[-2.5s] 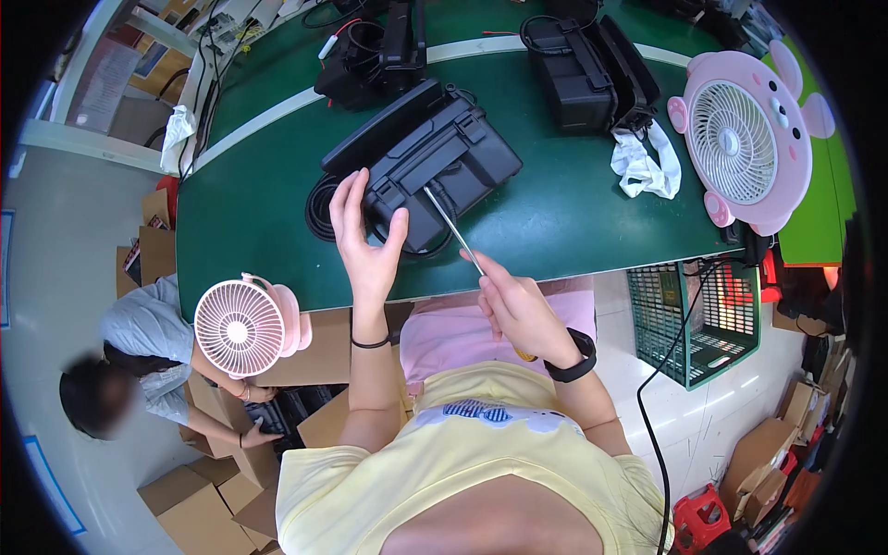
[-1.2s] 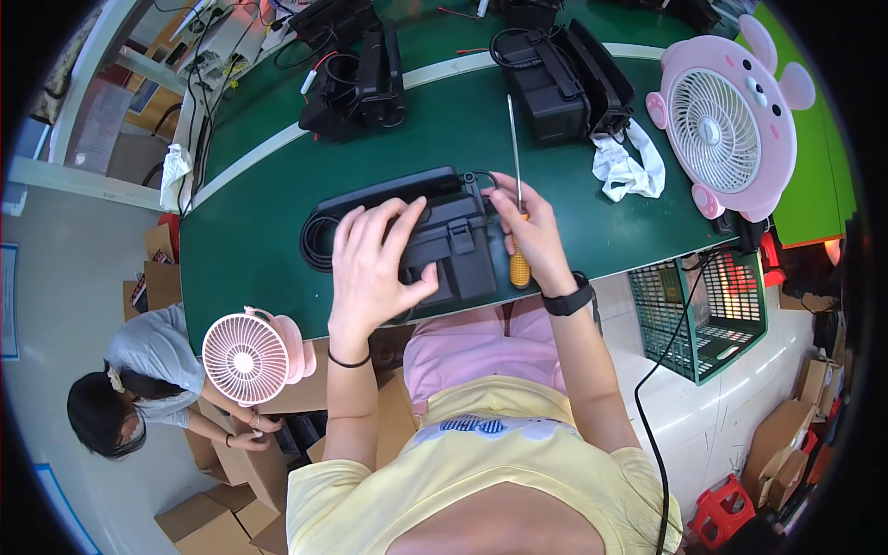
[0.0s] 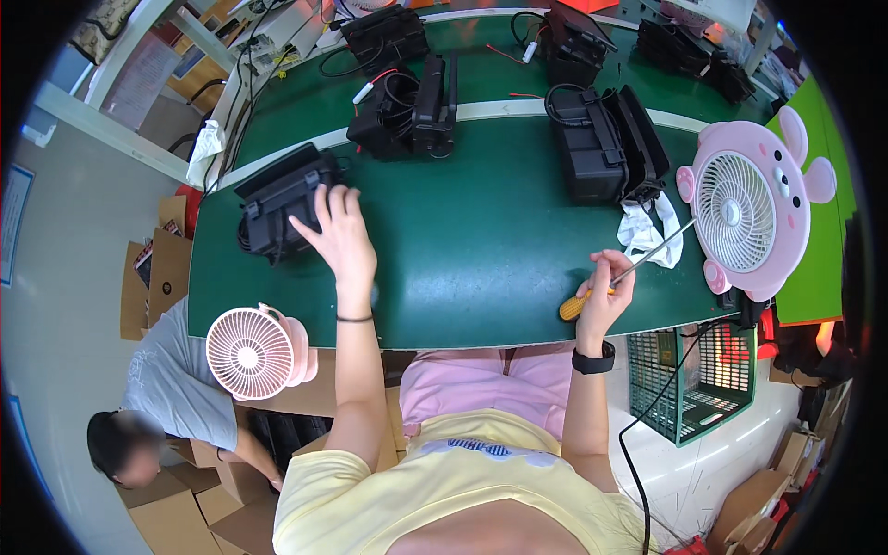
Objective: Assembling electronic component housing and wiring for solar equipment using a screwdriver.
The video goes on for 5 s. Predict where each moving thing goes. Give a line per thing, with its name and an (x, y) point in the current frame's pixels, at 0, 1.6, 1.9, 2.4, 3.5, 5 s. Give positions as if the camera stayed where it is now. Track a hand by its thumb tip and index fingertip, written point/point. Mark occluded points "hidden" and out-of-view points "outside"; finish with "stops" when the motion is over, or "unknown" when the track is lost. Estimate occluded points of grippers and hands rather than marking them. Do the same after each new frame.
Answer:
yellow-handled screwdriver: (613, 279) (599, 263) (581, 223) (589, 289) (579, 280) (578, 193)
black solar panel housing: (407, 111) (499, 274) (488, 233) (492, 259) (487, 250) (489, 257)
coiled black cable: hidden (509, 279) (491, 228) (368, 239) stops
left hand: (354, 222)/(352, 191) (491, 359)/(483, 302) (469, 302)/(449, 257) (468, 295)/(452, 248) (462, 329)/(495, 322) (483, 339)/(490, 329)
right hand: (603, 257)/(603, 251) (573, 267)/(569, 247) (554, 228)/(556, 212) (566, 312)/(567, 272) (559, 283)/(560, 263) (550, 212)/(560, 176)

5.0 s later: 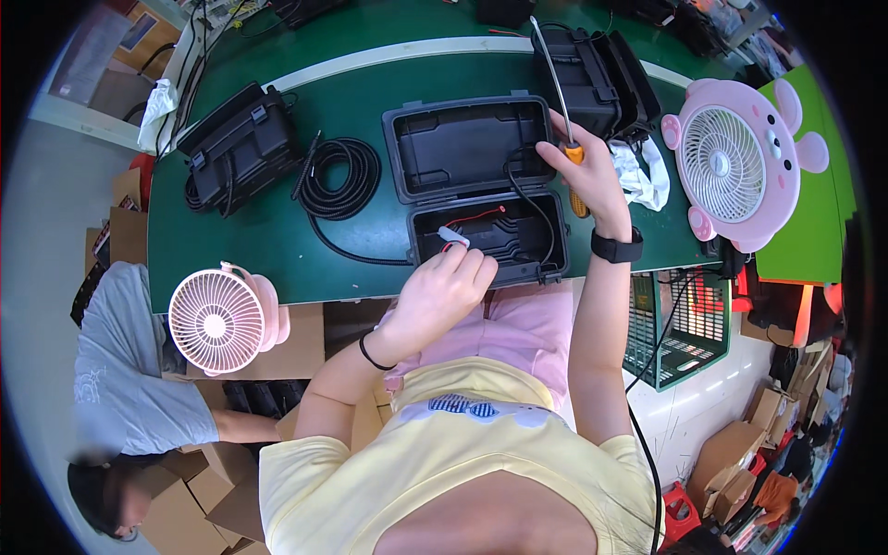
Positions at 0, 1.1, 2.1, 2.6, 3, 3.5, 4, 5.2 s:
yellow-handled screwdriver: (566, 128) (593, 172) (585, 169) (587, 192) (573, 216) (571, 213) (582, 213) (560, 152)
black solar panel housing: (475, 191) (471, 184) (465, 188) (465, 195) (460, 196) (458, 194) (454, 191) (448, 159)
left hand: (469, 280)/(477, 269) (471, 238)/(510, 219) (514, 251)/(523, 241) (524, 233)/(518, 218) (479, 247)/(457, 247) (434, 224)/(400, 209) (406, 204)/(399, 201) (405, 174)/(357, 134)
right hand: (537, 146)/(546, 111) (554, 192)/(553, 177) (550, 186)/(544, 168) (550, 204)/(543, 190) (555, 226)/(537, 206) (511, 236)/(532, 197) (513, 224)/(540, 199) (508, 155)/(530, 152)

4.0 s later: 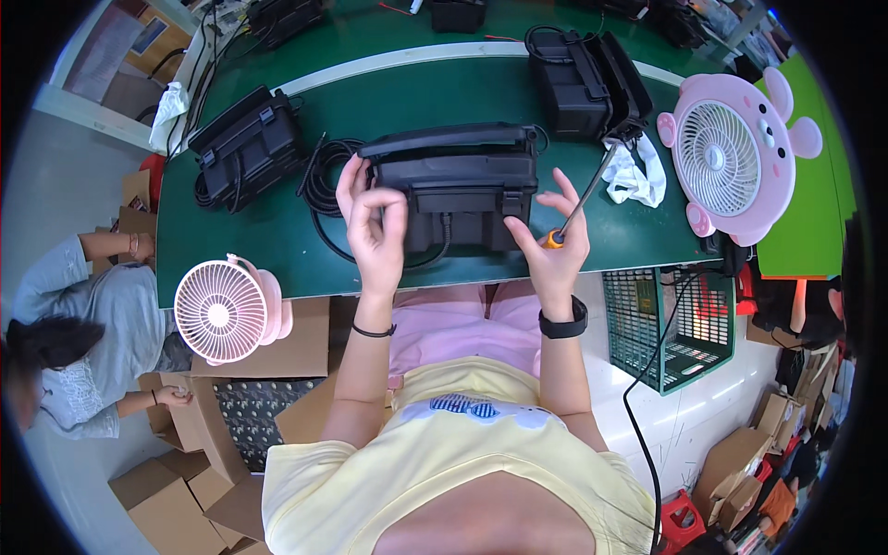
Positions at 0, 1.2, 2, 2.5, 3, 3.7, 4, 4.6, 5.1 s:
yellow-handled screwdriver: (577, 208) (555, 150) (518, 216) (503, 224) (504, 233) (482, 242) (554, 228) (558, 183) (559, 172)
black solar panel housing: (452, 187) (449, 157) (453, 144) (451, 142) (451, 145) (452, 142) (456, 142) (466, 168) (431, 188)
left hand: (406, 199)/(400, 196) (406, 171)/(361, 134) (420, 162)/(375, 140) (431, 178)/(366, 144) (433, 181)/(369, 147) (430, 183)/(365, 148) (409, 158)/(376, 127) (475, 184)/(494, 137) (507, 279)/(533, 231)
right hand: (510, 220)/(536, 195) (504, 153)/(526, 150) (531, 236)/(529, 219) (509, 243)/(504, 229) (511, 251)/(500, 240) (486, 255)/(473, 251) (543, 239)/(534, 233) (542, 166)/(533, 157) (519, 169)/(521, 164)

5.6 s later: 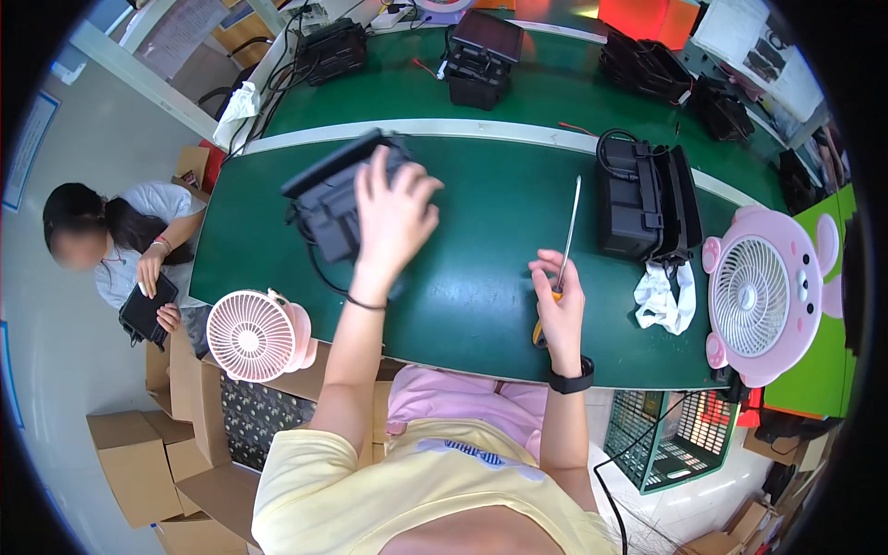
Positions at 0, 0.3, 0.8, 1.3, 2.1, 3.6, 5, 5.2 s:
yellow-handled screwdriver: (563, 268) (567, 280) (558, 291) (559, 282) (572, 287) (602, 333) (613, 327) (628, 288)
black solar panel housing: (347, 197) (274, 192) stops
black solar panel housing: (332, 53) (332, 53) (332, 53) (392, 39) (531, 99) (519, 284) (513, 307) (508, 310)
coiled black cable: (301, 218) (240, 214) hidden hidden hidden hidden hidden hidden
left hand: (426, 207)/(430, 185) (347, 145)/(341, 116) (309, 90)/(279, 81) (391, 61)/(384, 75) (504, 153)/(488, 164) (503, 327)/(526, 274) (470, 363)/(485, 341) (463, 374)/(489, 360)
right hand: (536, 270)/(540, 252) (543, 280)/(543, 267) (535, 296)/(531, 286) (536, 286)/(531, 274) (554, 285)/(546, 278) (570, 339)/(587, 328) (595, 317)/(596, 318) (608, 275)/(609, 264)

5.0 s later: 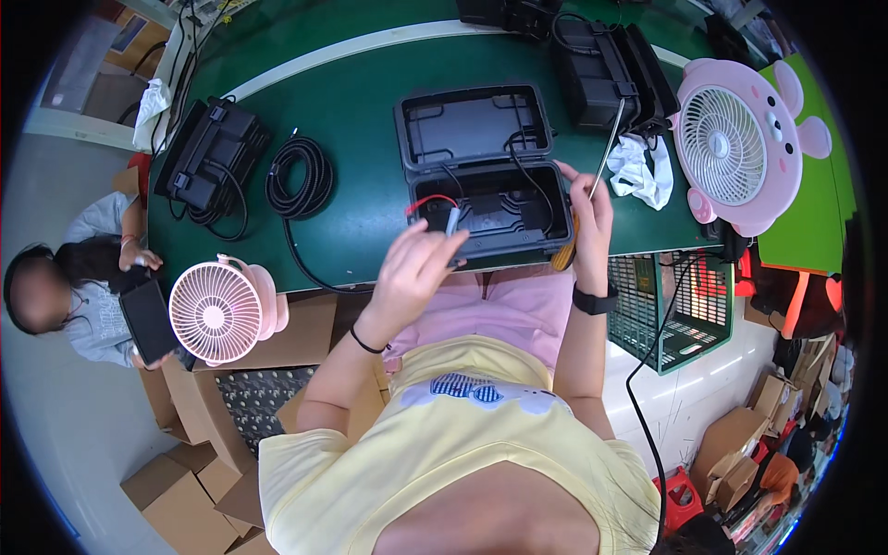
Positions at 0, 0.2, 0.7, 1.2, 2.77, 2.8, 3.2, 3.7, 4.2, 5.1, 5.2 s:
yellow-handled screwdriver: (592, 191) (596, 148) (548, 110) (573, 105) (571, 168) (570, 168) (570, 170) (537, 172) (534, 143) (486, 167) (487, 165)
black solar panel housing: (481, 176) (478, 178) (470, 171) (465, 161) (453, 158) (451, 158) (449, 150) (428, 158) (427, 152) (402, 118) (405, 117)
left hand: (452, 264)/(461, 233) (448, 278)/(471, 253) (429, 264)/(429, 224) (432, 255)/(467, 209) (426, 198)/(396, 172) (426, 197)/(397, 167) (423, 188)/(392, 169) (402, 200)/(368, 185) (383, 168)/(363, 165) (365, 135)/(345, 123) (367, 136)/(347, 124)
right hand: (570, 185)/(571, 186) (572, 138)/(569, 129) (522, 113)/(522, 90) (536, 109)/(540, 75) (534, 169)/(534, 165) (534, 169)/(534, 166) (528, 187)/(537, 163) (488, 190)/(487, 164) (484, 149)/(499, 122) (500, 199)/(515, 177) (501, 215)/(512, 190)

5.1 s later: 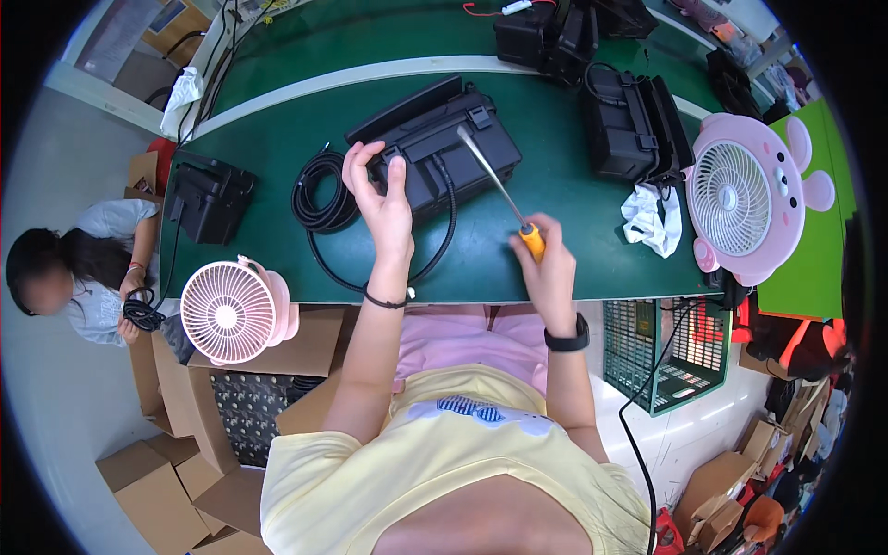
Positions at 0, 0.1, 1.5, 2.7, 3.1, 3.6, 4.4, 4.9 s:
yellow-handled screwdriver: (509, 204) (511, 202) (499, 227) (498, 232) (485, 234) (480, 241) (591, 184) (599, 176)
black solar panel housing: (437, 147) (440, 146) (437, 146) (436, 142) (433, 140) (432, 141) (457, 159) (442, 201)
left hand: (400, 159)/(382, 144) (401, 160)/(384, 145) (414, 167)/(394, 149) (411, 166)/(391, 152) (409, 167)/(388, 155) (407, 167)/(387, 152) (467, 183)/(483, 134) (499, 279)/(509, 239)
right hand: (520, 236)/(536, 217) (519, 251)/(532, 229) (520, 269)/(520, 244) (517, 274)/(517, 242) (507, 279)/(501, 248) (501, 283)/(491, 251) (556, 219)/(563, 215) (531, 202)/(553, 205)

